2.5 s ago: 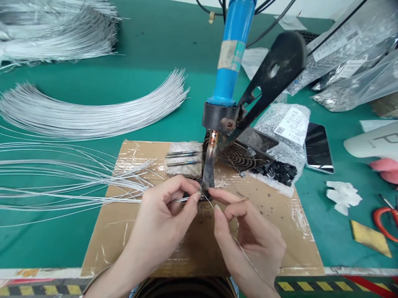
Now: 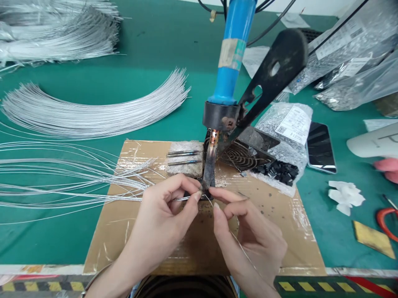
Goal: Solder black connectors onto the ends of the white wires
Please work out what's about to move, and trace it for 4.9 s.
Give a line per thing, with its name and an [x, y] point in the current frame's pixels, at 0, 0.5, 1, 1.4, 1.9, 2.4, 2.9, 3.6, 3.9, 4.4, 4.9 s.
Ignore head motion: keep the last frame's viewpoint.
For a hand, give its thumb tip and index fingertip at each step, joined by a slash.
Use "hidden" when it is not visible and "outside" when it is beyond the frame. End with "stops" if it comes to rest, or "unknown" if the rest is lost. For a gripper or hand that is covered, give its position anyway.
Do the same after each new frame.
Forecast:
thin silver solder wire: [239, 243] [238, 242] [238, 241] [236, 244] [233, 244] [234, 244] [232, 244] stops
right hand: [216, 212]/[220, 227] [215, 210]/[219, 225] [217, 210]/[219, 226] [218, 211]/[219, 227] [216, 211]/[217, 225] [216, 210]/[216, 224] [216, 211]/[216, 224] [216, 211]/[215, 223] stops

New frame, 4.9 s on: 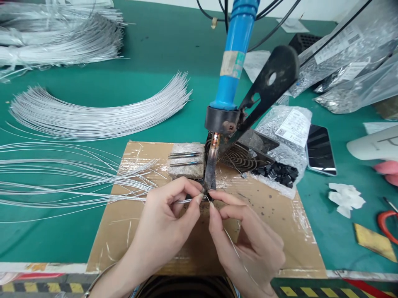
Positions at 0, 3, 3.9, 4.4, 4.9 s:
white wire pair with black connector: [126, 200] [129, 231] [146, 228] [129, 235] [79, 257]
thin silver solder wire: [231, 241] [217, 249] hidden hidden hidden
left hand: [200, 196]/[202, 204] [65, 182]/[59, 181] [18, 214]/[7, 208] [35, 209]/[35, 199] [122, 181]/[128, 180]
right hand: [217, 209]/[215, 220] [207, 236]/[202, 236] unknown

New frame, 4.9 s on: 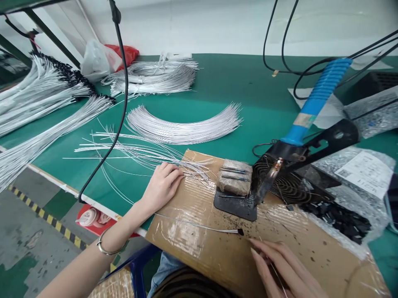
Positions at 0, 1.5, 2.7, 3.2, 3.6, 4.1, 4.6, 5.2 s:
thin silver solder wire: hidden [274, 274] [258, 270] [262, 273] [281, 261] [302, 257] [320, 253] hidden
white wire pair: hidden [153, 159] [166, 185] [167, 188] [171, 188] [168, 186] [169, 185] [176, 185]
left hand: [181, 175]/[184, 176] [184, 179]/[188, 181] [220, 235]/[211, 252] [211, 239]/[224, 233] [220, 231]/[215, 243] [225, 227]/[219, 236] [224, 218]/[220, 225] [227, 218]/[217, 217]

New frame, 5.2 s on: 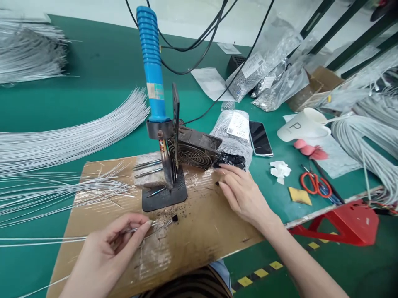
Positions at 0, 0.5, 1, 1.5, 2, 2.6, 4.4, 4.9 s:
thin silver solder wire: hidden hidden hidden hidden [232, 219] [208, 228] hidden [194, 210]
white wire pair: [47, 240] [55, 238] [50, 239] [49, 243] [54, 240] [58, 236] [67, 230] [72, 224]
small black connector: hidden hidden hidden hidden [205, 202] [178, 217] [172, 213] [172, 206]
handful of black connectors: hidden [222, 169] [219, 180] [222, 184] [218, 181] stops
left hand: [153, 224]/[148, 228] [155, 223]/[149, 223] [158, 221]/[155, 225] [156, 225]/[158, 230] [158, 224]/[159, 228] [159, 222]/[160, 231] [165, 216]/[165, 224] [165, 209]/[165, 216]
right hand: [219, 183]/[215, 185] [220, 189]/[216, 191] [210, 175]/[214, 178] [215, 180]/[214, 183] [205, 200]/[205, 200] [180, 214]/[178, 216] unknown

